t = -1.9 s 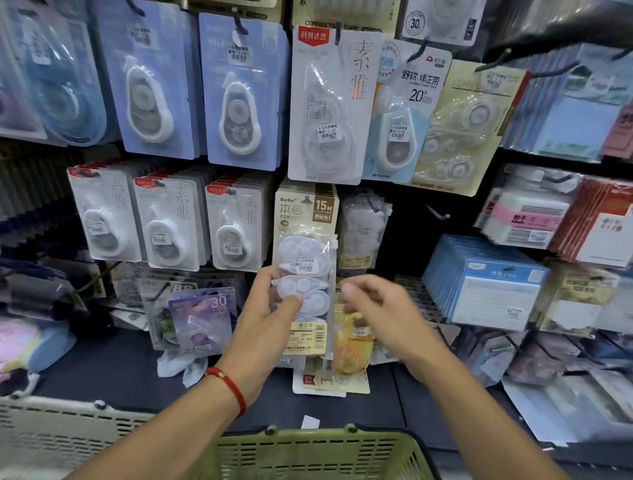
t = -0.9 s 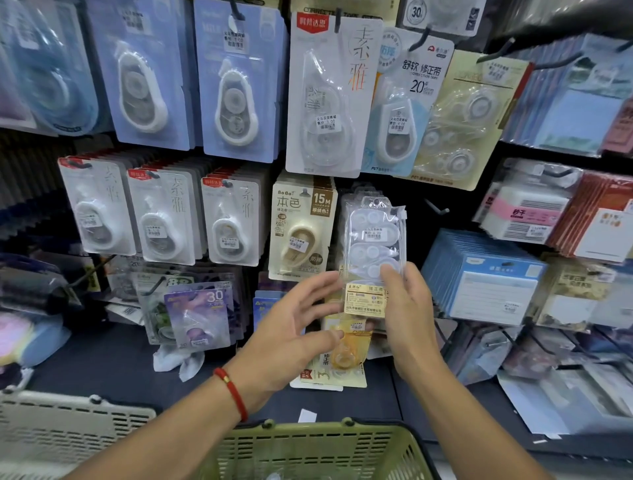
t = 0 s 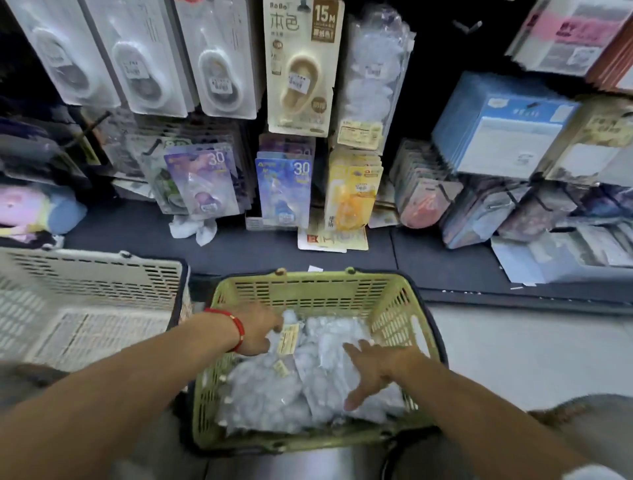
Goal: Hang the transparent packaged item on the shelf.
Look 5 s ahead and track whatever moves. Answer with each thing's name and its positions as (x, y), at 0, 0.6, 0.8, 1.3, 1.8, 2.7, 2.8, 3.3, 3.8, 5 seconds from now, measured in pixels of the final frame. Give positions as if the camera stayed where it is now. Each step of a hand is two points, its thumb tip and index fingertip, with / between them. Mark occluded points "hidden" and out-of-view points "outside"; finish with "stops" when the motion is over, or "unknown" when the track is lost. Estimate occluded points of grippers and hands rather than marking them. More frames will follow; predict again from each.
clear correction tape pack: hidden (363, 354) (342, 323) (347, 291) (420, 141) (396, 26) (395, 26) outside outside hidden
bunch of clear correction tape packs: hidden hidden (319, 375) (307, 293) (321, 178) (282, 109) (281, 108) (287, 113) (281, 105) (300, 111)
clear correction tape pack: hidden hidden hidden hidden hidden hidden hidden hidden (344, 113) (381, 56)
left hand: (267, 339)/(279, 326) (320, 358)/(314, 341) (341, 338)/(329, 333) (301, 281)/(303, 285) (339, 190)/(300, 155) (297, 128)/(257, 93) (296, 128)/(257, 92) (300, 135)/(264, 101) (319, 123)/(277, 99) (321, 126)/(289, 104)
right hand: (348, 409)/(345, 337) (365, 339)/(367, 326) (354, 317)/(347, 314) (333, 288)/(331, 282) (378, 162)/(386, 153) (398, 67)/(389, 93) (396, 67)/(387, 96) (390, 101)/(403, 95) (353, 110)/(356, 110) (326, 120)/(319, 138)

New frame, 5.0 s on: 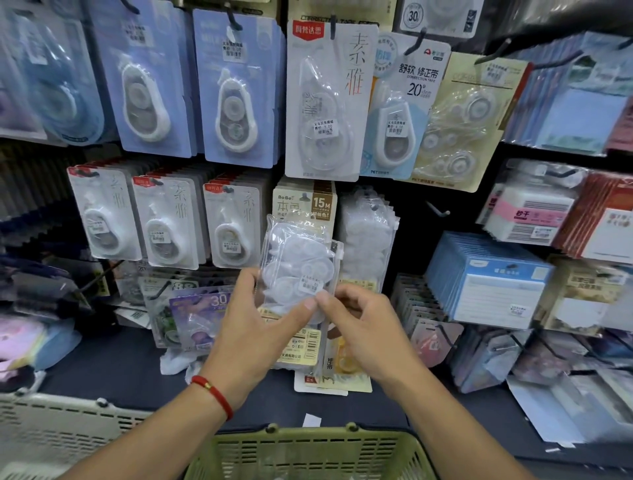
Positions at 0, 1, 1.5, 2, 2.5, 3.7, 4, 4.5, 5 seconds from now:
bunch of clear correction tape packs: (297, 287) (286, 280) (344, 275) (373, 260) (374, 263) (357, 211) (355, 223) stops
clear correction tape pack: hidden (371, 263) (380, 228) hidden hidden hidden hidden hidden hidden
left hand: (315, 304)/(287, 278) (296, 297)/(285, 278) (308, 316)/(307, 277) (327, 341)/(327, 289) (325, 341)/(332, 296) (290, 305)/(312, 244) (272, 311)/(300, 262) outside outside
right hand: (321, 290)/(314, 303) (393, 266)/(390, 254) (356, 270)/(351, 291) (390, 250)/(375, 276) (391, 249)/(388, 287) (350, 262)/(343, 215) (353, 262)/(349, 225) outside outside

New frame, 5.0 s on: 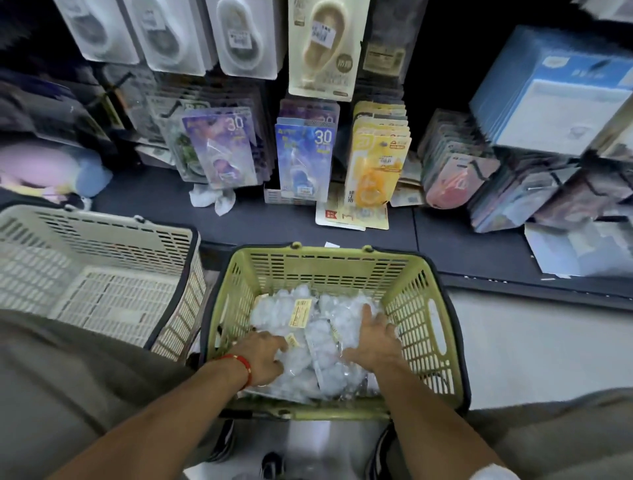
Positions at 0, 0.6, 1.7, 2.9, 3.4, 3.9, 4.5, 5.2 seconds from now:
clear correction tape pack: hidden hidden (311, 249) (359, 319) (370, 162) (421, 46) (417, 15) (417, 15)
bunch of clear correction tape packs: hidden (315, 301) (271, 284) (275, 316) (325, 171) (315, 94) (311, 84) (312, 85)
left hand: (280, 362)/(286, 344) (318, 301)/(320, 306) (251, 269)/(277, 269) (276, 315)/(271, 292) (333, 132)/(319, 124) (312, 40)/(286, 20) (304, 15)/(298, 16) (300, 23)/(295, 41)
right hand: (343, 352)/(369, 306) (337, 304)/(327, 300) (338, 275)/(335, 271) (366, 325)/(359, 321) (371, 137)/(365, 141) (440, 6)/(426, 25) (426, 48)/(442, 29) (409, 49)/(408, 39)

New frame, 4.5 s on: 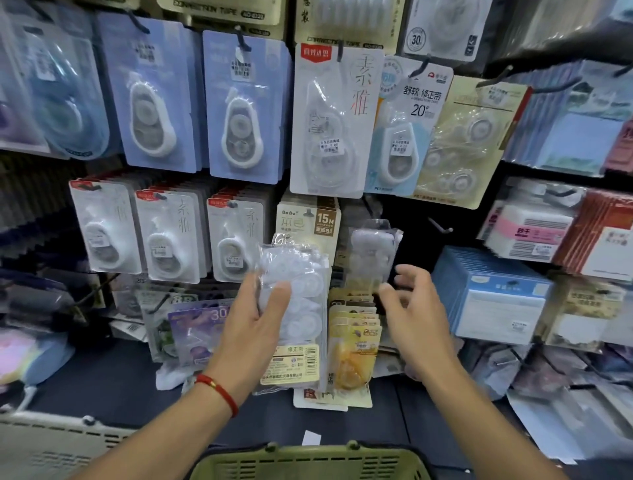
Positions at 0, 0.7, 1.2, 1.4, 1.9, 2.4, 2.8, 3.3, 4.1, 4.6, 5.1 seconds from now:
bunch of clear correction tape packs: (293, 317) (293, 316) (295, 319) (294, 321) (300, 322) (286, 314) (285, 315) (289, 313) (375, 276) (376, 275) (360, 240)
clear correction tape pack: hidden (360, 302) (382, 279) (379, 278) (367, 255) hidden hidden hidden hidden hidden hidden
clear correction tape pack: hidden hidden hidden hidden hidden (378, 275) (374, 275) (367, 257) hidden hidden hidden
left hand: (289, 277)/(282, 262) (285, 279)/(280, 278) (294, 291)/(279, 274) (293, 291)/(278, 274) (310, 303)/(283, 282) (285, 314)/(275, 281) (286, 315)/(275, 280) (289, 318)/(280, 280) (344, 355)/(339, 291) (347, 357)/(343, 290) (298, 325)/(314, 267)
right hand: (383, 281)/(391, 266) (370, 296)/(369, 287) (392, 271)/(384, 263) (395, 273)/(389, 255) (322, 322)/(327, 338) (392, 277)/(380, 280) (393, 276)/(375, 278) (383, 293)/(396, 273) (386, 282)/(381, 290) (392, 279)/(384, 285) (347, 296)/(346, 257)

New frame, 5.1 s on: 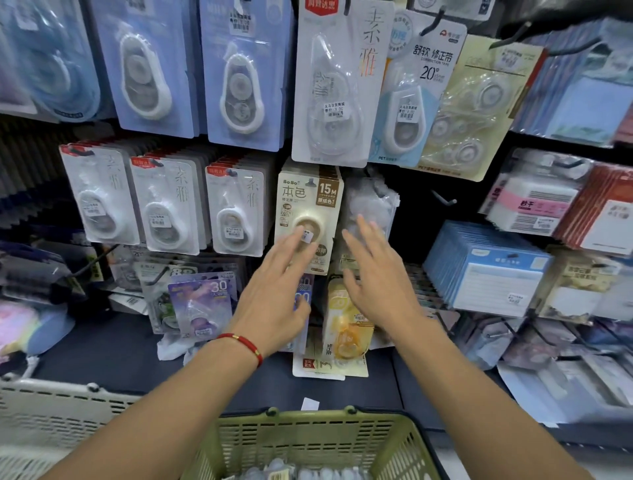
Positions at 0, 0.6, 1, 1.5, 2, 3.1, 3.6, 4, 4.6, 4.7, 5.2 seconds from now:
clear correction tape pack: hidden hidden hidden hidden hidden (369, 301) (380, 247) (379, 248) (370, 219) (370, 219) hidden
bunch of clear correction tape packs: hidden hidden hidden hidden hidden (338, 327) (311, 273) (305, 272) (294, 240) (278, 226) (297, 266)
clear correction tape pack: hidden hidden hidden hidden hidden hidden hidden hidden (307, 300) (317, 292) (380, 252)
left hand: (299, 295)/(315, 238) (280, 318)/(302, 273) outside outside outside (332, 290)/(318, 266) (299, 260)/(282, 240) (300, 261)/(281, 241) (304, 264)/(278, 247) (296, 263)/(273, 247) (289, 257)/(276, 248)
right hand: (347, 268)/(348, 229) (363, 269)/(356, 244) outside outside outside (378, 276)/(364, 290) (392, 237)/(381, 234) (396, 242)/(400, 235) (328, 290)/(323, 285) (342, 278)/(337, 275) (401, 240)/(393, 241)

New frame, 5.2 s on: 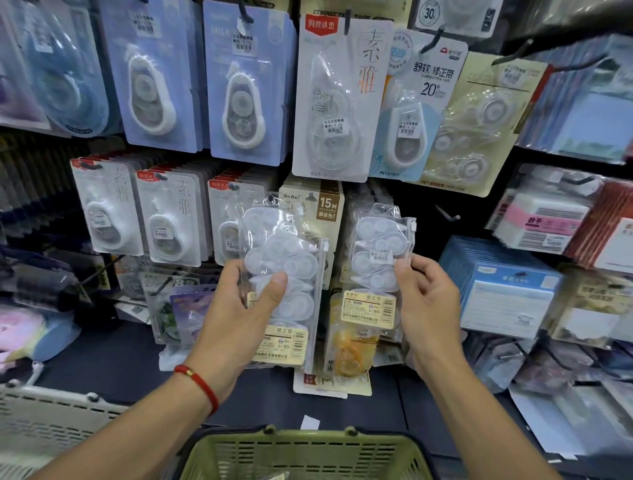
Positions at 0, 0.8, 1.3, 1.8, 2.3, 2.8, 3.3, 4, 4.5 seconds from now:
bunch of clear correction tape packs: (282, 287) (296, 287) (278, 271) (287, 270) (365, 265) (369, 244) stops
clear correction tape pack: (378, 269) (370, 240) hidden hidden hidden hidden hidden hidden hidden
clear correction tape pack: hidden (306, 307) (380, 266) (374, 255) hidden hidden hidden hidden hidden
left hand: (284, 273)/(274, 263) (300, 289)/(292, 272) (285, 280)/(280, 268) (285, 299)/(284, 276) (308, 321)/(312, 287) (299, 331)/(308, 292) (299, 314)/(318, 262) outside outside
right hand: (401, 257)/(394, 258) (307, 312)/(307, 313) (391, 264)/(383, 268) (394, 274)/(405, 257) (378, 273)/(373, 287) (385, 283)/(399, 271) (351, 289)/(357, 243) outside outside

